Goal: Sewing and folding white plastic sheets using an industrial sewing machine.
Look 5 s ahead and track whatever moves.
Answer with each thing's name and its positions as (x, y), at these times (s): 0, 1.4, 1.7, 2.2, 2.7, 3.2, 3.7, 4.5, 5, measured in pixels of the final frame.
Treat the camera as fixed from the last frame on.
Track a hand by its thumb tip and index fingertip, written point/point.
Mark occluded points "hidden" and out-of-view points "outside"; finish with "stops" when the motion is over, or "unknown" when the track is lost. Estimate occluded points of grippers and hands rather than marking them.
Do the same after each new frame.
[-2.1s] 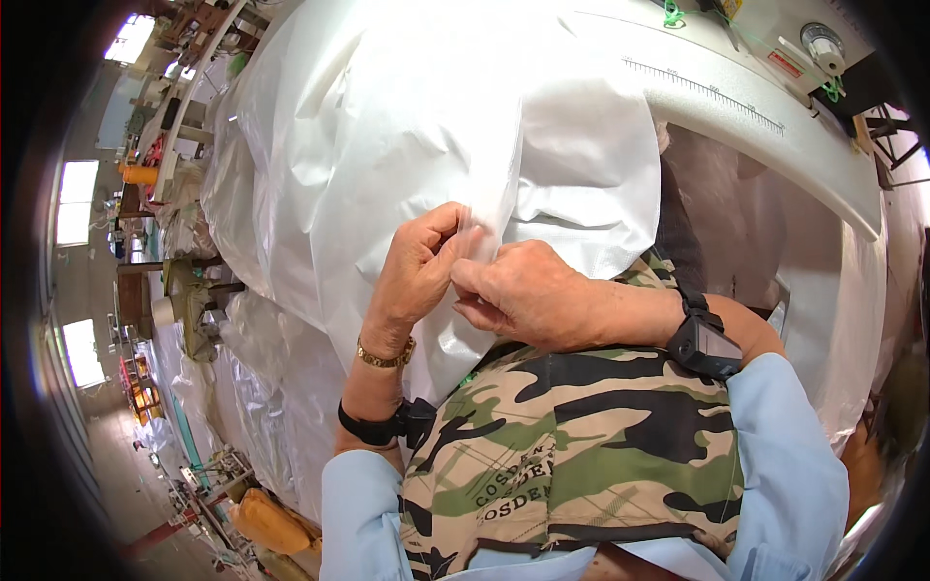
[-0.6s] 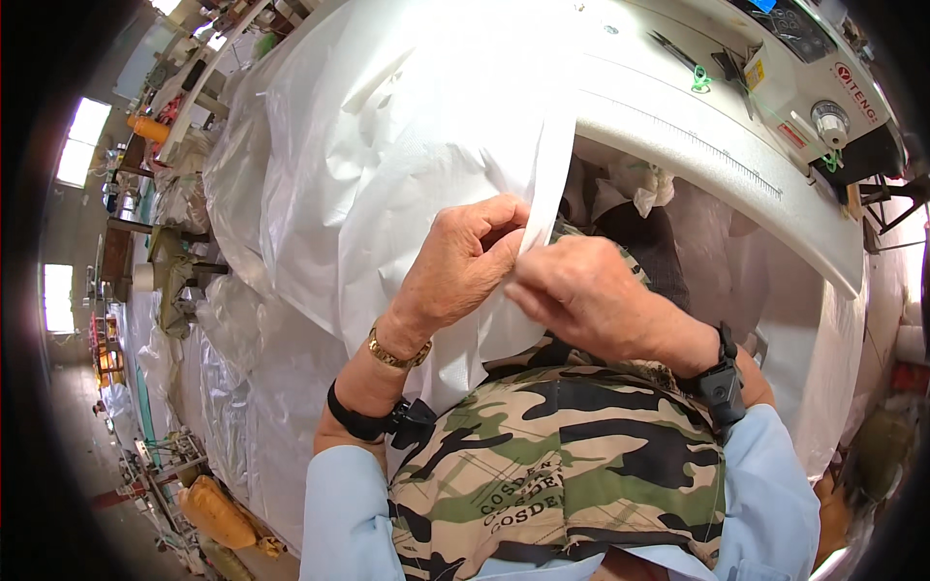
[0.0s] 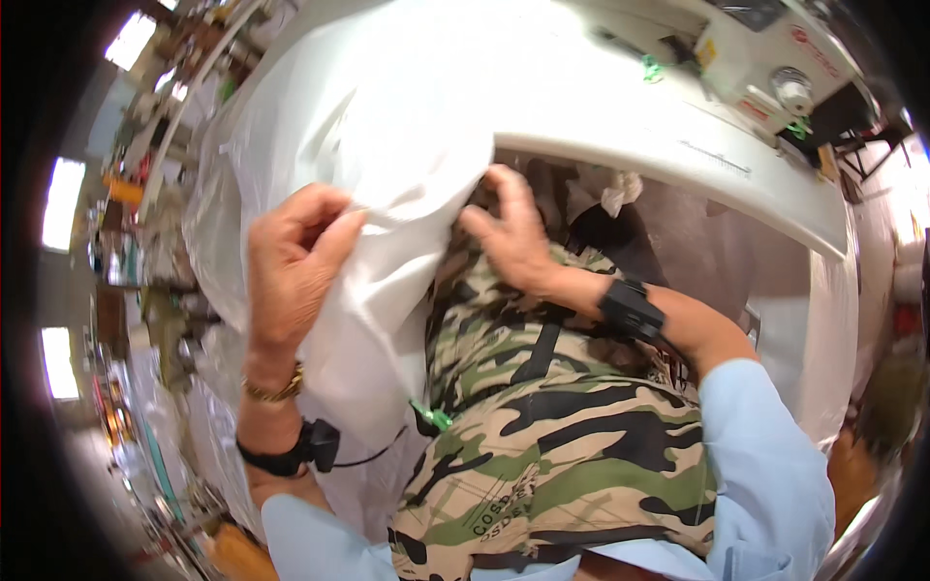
white plastic sheet: (385, 153) (402, 183) (400, 171) (410, 156) (409, 165) (403, 174) (405, 173) (391, 110) (381, 163)
black thread snips with green cord: (622, 45) (622, 45) (622, 45) (622, 45) (611, 65) (565, 215) (565, 220) (645, 85) (645, 85)
left hand: (358, 209)/(357, 218) (349, 230)/(350, 227) (350, 229)/(351, 233) (351, 232)/(352, 234) (350, 226)/(352, 224) (349, 228)/(350, 226) (349, 228)/(351, 225) (390, 221)/(392, 220) (450, 272)/(452, 265)
right hand: (472, 203)/(483, 173) (643, 277)/(647, 303) (656, 267)/(656, 292) (648, 92)/(650, 78) (616, 75)/(625, 59) (573, 226)/(577, 208) (570, 226)/(582, 215) (408, 236)/(397, 221) (467, 258)/(451, 245)

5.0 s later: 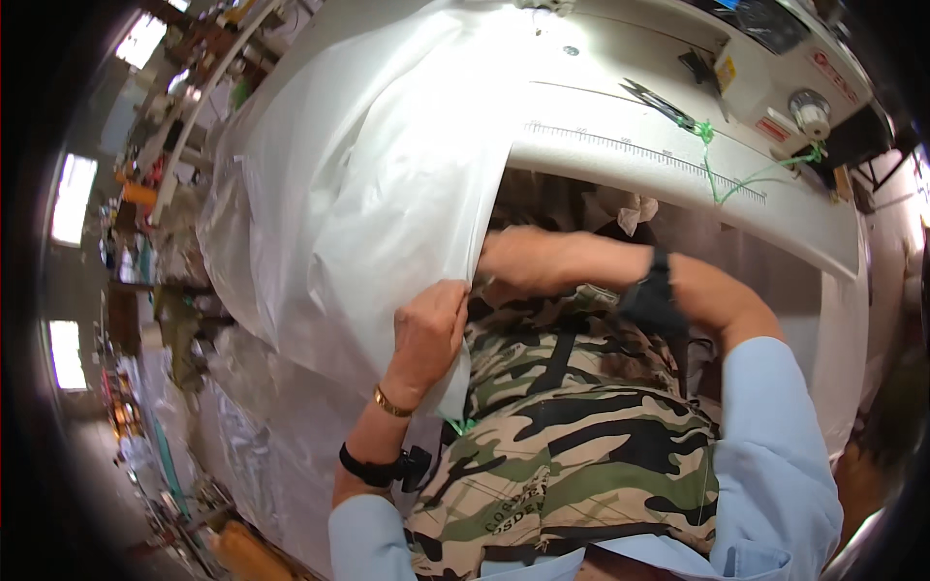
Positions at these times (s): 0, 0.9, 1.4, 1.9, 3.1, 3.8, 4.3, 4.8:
white plastic sheet: (392, 189) (381, 213) (380, 194) (404, 170) (399, 111) (407, 142) (387, 177) (402, 177)
left hand: (463, 298)/(465, 291) (471, 289)/(456, 261) (447, 278)/(445, 268) (487, 293)/(488, 271) (524, 96)/(509, 102) (443, 152)/(424, 113) (412, 123)/(408, 90) (407, 117)/(404, 85)
right hand: (479, 282)/(463, 269) (500, 193)/(495, 180) (502, 159)/(509, 135) (507, 89)/(520, 62) (529, 86)/(537, 69) (536, 80)/(545, 60) (432, 285)/(452, 265) (454, 250)/(447, 268)

